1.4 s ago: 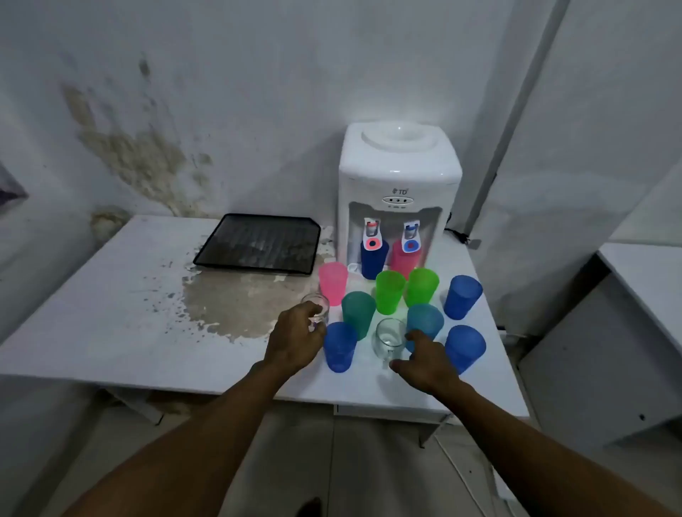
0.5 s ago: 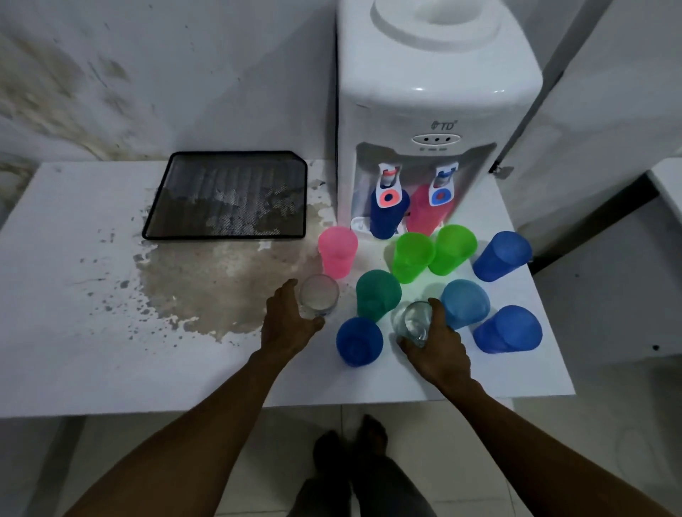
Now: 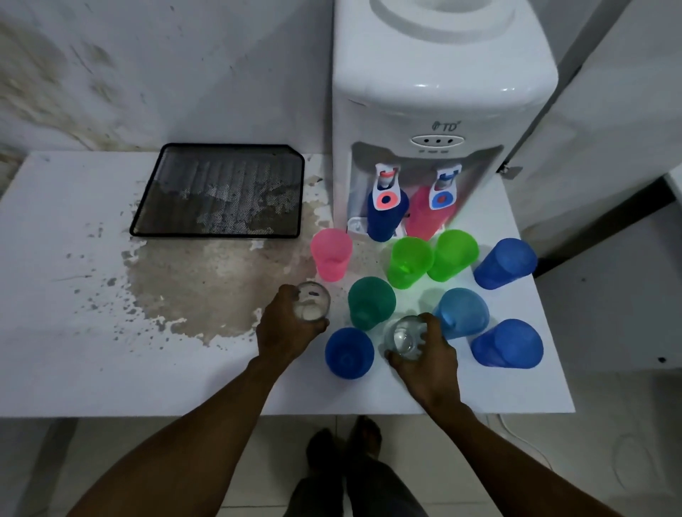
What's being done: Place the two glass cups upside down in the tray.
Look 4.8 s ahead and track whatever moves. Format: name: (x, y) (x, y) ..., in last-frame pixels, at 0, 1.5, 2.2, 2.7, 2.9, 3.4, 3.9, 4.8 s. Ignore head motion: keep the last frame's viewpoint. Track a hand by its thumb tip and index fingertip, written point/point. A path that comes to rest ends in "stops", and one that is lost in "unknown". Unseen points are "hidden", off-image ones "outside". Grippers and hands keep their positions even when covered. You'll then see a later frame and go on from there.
clear glass mug: (311, 302) (173, 217) (162, 194) (175, 207) (176, 213) (163, 205) (152, 205) (152, 205)
clear glass mug: (406, 337) (246, 203) (222, 189) (222, 186) (223, 186) (206, 177) (165, 164) (164, 168)
left hand: (332, 321)/(300, 293) (173, 203)/(170, 218) (166, 210)/(157, 181) (162, 217)/(175, 195) (157, 225)/(175, 202) (155, 220)/(176, 187) (124, 177)/(123, 160) (142, 186)/(149, 182)
right hand: (382, 351)/(414, 319) (236, 200)/(250, 202) (217, 182)/(224, 183) (212, 180)/(230, 182) (212, 179)/(232, 180) (188, 179)/(217, 169) (149, 174)/(162, 155) (148, 174)/(161, 157)

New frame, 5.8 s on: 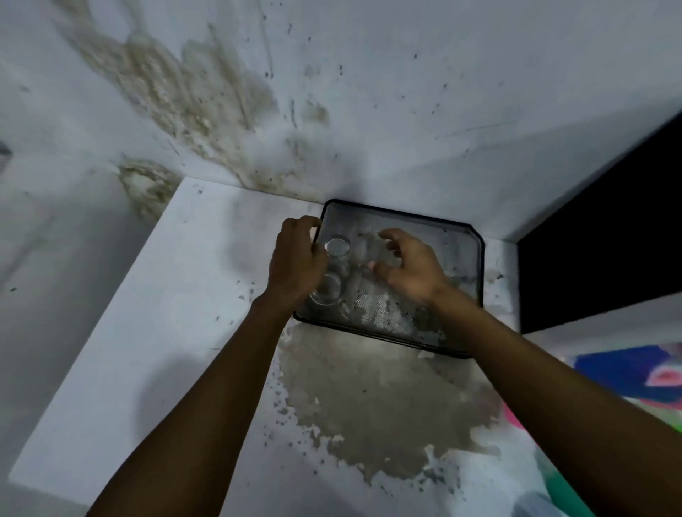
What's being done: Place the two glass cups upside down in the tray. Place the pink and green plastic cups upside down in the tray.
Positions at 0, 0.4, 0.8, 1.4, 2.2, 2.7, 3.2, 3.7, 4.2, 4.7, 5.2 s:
pink plastic cup: (511, 416) (511, 416) (511, 416) (536, 397) (478, 368) (373, 252) (356, 204) (354, 217) (355, 213) (353, 212) (349, 217)
dark green plastic cup: (565, 492) (565, 492) (565, 492) (583, 484) (557, 414) (459, 312) (418, 265) (406, 250) (390, 223) (381, 225) (389, 227)
left hand: (319, 241)/(318, 219) (445, 325)/(458, 299) (565, 454)/(561, 386) (570, 450)/(547, 373) (523, 368)/(489, 338) (399, 247)/(377, 236) (369, 206)/(337, 176) (360, 229)/(348, 192) (360, 231)/(346, 191) (361, 232)/(344, 189) (393, 215)/(364, 171)
right hand: (370, 264)/(377, 232) (490, 355)/(492, 322) (656, 480)/(661, 444) outside/(646, 478) (612, 475)/(617, 392) (492, 266)/(468, 283) (418, 231)/(410, 239) (397, 224)/(404, 236) (384, 221)/(393, 201) (371, 229)/(389, 195) (408, 242)/(434, 207)

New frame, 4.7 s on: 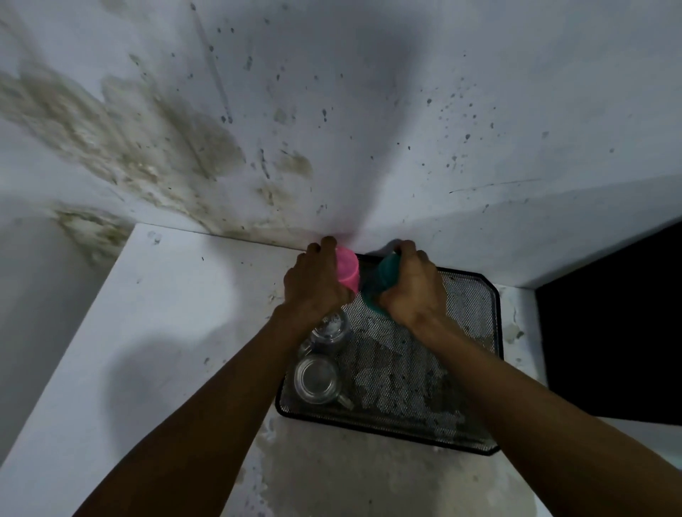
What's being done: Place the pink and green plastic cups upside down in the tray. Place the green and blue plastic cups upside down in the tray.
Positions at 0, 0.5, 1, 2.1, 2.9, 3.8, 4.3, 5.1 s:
bright green plastic cup: outside outside outside outside outside (426, 425) (396, 335) (384, 331)
blue plastic cup: outside outside outside outside outside outside (476, 426) (457, 413)
left hand: (358, 297)/(334, 242) (402, 297)/(361, 237) (611, 495)/(597, 479) outside outside (484, 455)/(455, 433) (412, 370)/(385, 317) (412, 368)/(376, 307)
right hand: (370, 295)/(389, 251) (421, 326)/(451, 277) outside/(633, 492) outside outside outside/(526, 493) (473, 430)/(493, 413) (456, 438)/(482, 391)

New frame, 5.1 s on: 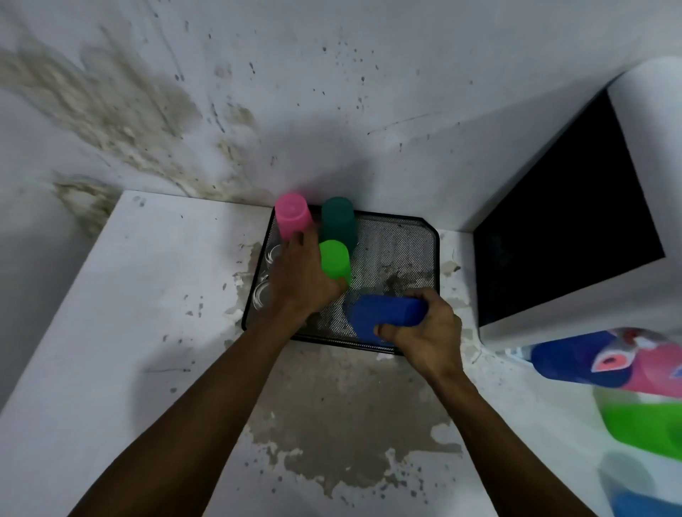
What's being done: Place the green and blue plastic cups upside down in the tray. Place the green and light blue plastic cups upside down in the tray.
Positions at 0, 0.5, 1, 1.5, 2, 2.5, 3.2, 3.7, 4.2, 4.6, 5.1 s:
blue plastic cup: (384, 317) (332, 307) (335, 302) (325, 303) stops
bright green plastic cup: (645, 429) (645, 429) (645, 429) (645, 429) (645, 429) (645, 429) (660, 425) (587, 433) (424, 355) (406, 314) (392, 322)
light blue plastic cup: (647, 505) (647, 505) (647, 505) (647, 505) (647, 505) (647, 505) outside outside (523, 439) (451, 380) (429, 318)
left hand: (345, 281)/(315, 233) (280, 288)/(260, 256) (288, 294)/(268, 267) (322, 296)/(309, 271) (544, 411)/(546, 397) (647, 464)/(646, 440) outside/(668, 413) (632, 489)/(603, 431) (450, 383)/(409, 345) (407, 335)/(403, 288) (383, 330)/(389, 283)
right hand: (376, 328)/(401, 296) (323, 322)/(341, 284) (313, 325)/(341, 291) (382, 352)/(397, 323) (602, 445)/(607, 426) outside outside outside (604, 435)/(582, 389) (476, 335)/(444, 349) (434, 327)/(462, 306)

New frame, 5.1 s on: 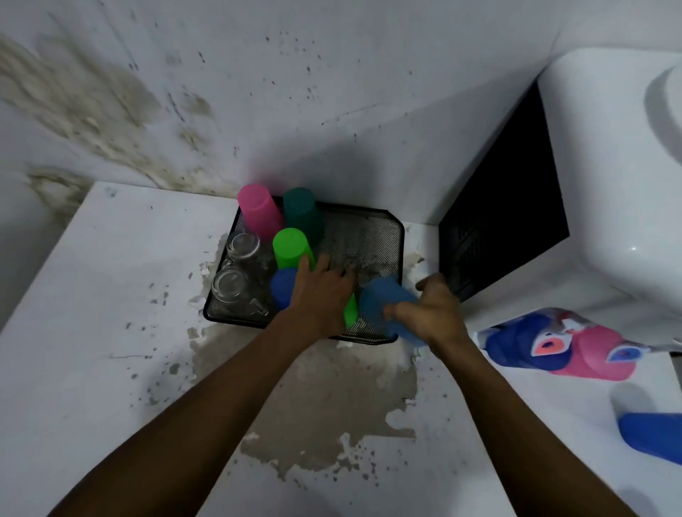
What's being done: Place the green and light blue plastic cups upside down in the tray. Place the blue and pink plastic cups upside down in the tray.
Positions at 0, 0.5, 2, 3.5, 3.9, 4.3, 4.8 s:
bright green plastic cup: (350, 309) (348, 311) (334, 304) stops
light blue plastic cup: (388, 307) (373, 305) stops
dark blue plastic cup: (522, 342) (522, 342) (522, 342) (435, 381) (356, 251) (340, 223) (351, 247)
pink plastic cup: (597, 354) (597, 354) (597, 354) (499, 421) (431, 308) (396, 227) (375, 253)
left hand: (338, 317)/(346, 271) (334, 315)/(342, 275) (493, 399)/(484, 369) (463, 388)/(422, 359) (375, 270)/(334, 243) (352, 237)/(329, 195) (337, 253)/(340, 226)
right hand: (383, 312)/(414, 293) (368, 315)/(383, 274) (551, 411)/(586, 403) (495, 426)/(527, 399) (423, 333)/(467, 302) (390, 242)/(419, 212) (366, 260)/(382, 233)

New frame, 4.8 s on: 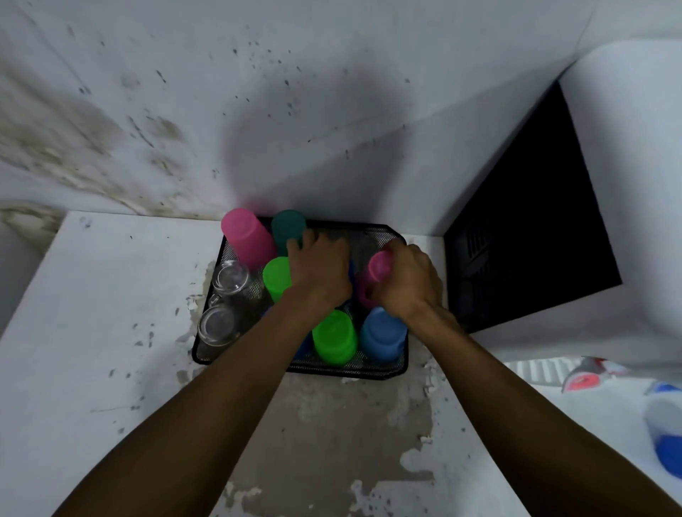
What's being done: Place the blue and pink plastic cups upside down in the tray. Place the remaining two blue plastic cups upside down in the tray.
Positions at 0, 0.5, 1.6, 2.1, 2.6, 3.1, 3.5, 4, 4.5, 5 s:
dark blue plastic cup: (350, 273) (350, 284) (335, 282) stops
blue plastic cup: (670, 455) (670, 455) (670, 455) (670, 455) outside (584, 438) (442, 406) (315, 269) (341, 217) (352, 227)
blue plastic cup: outside outside outside outside outside outside outside (427, 328) (400, 224) (378, 222)
left hand: (335, 283)/(336, 251) (337, 292)/(335, 256) (555, 473)/(562, 443) outside outside outside/(664, 438) (524, 435)/(503, 405) (352, 299)/(325, 277) (351, 236)/(323, 194) (347, 251)/(339, 214)
right hand: (368, 289)/(384, 256) (367, 297)/(381, 260) (585, 505)/(593, 477) outside outside outside outside/(614, 478) (419, 346)/(456, 299) (395, 236)/(422, 203) (370, 247)/(383, 214)

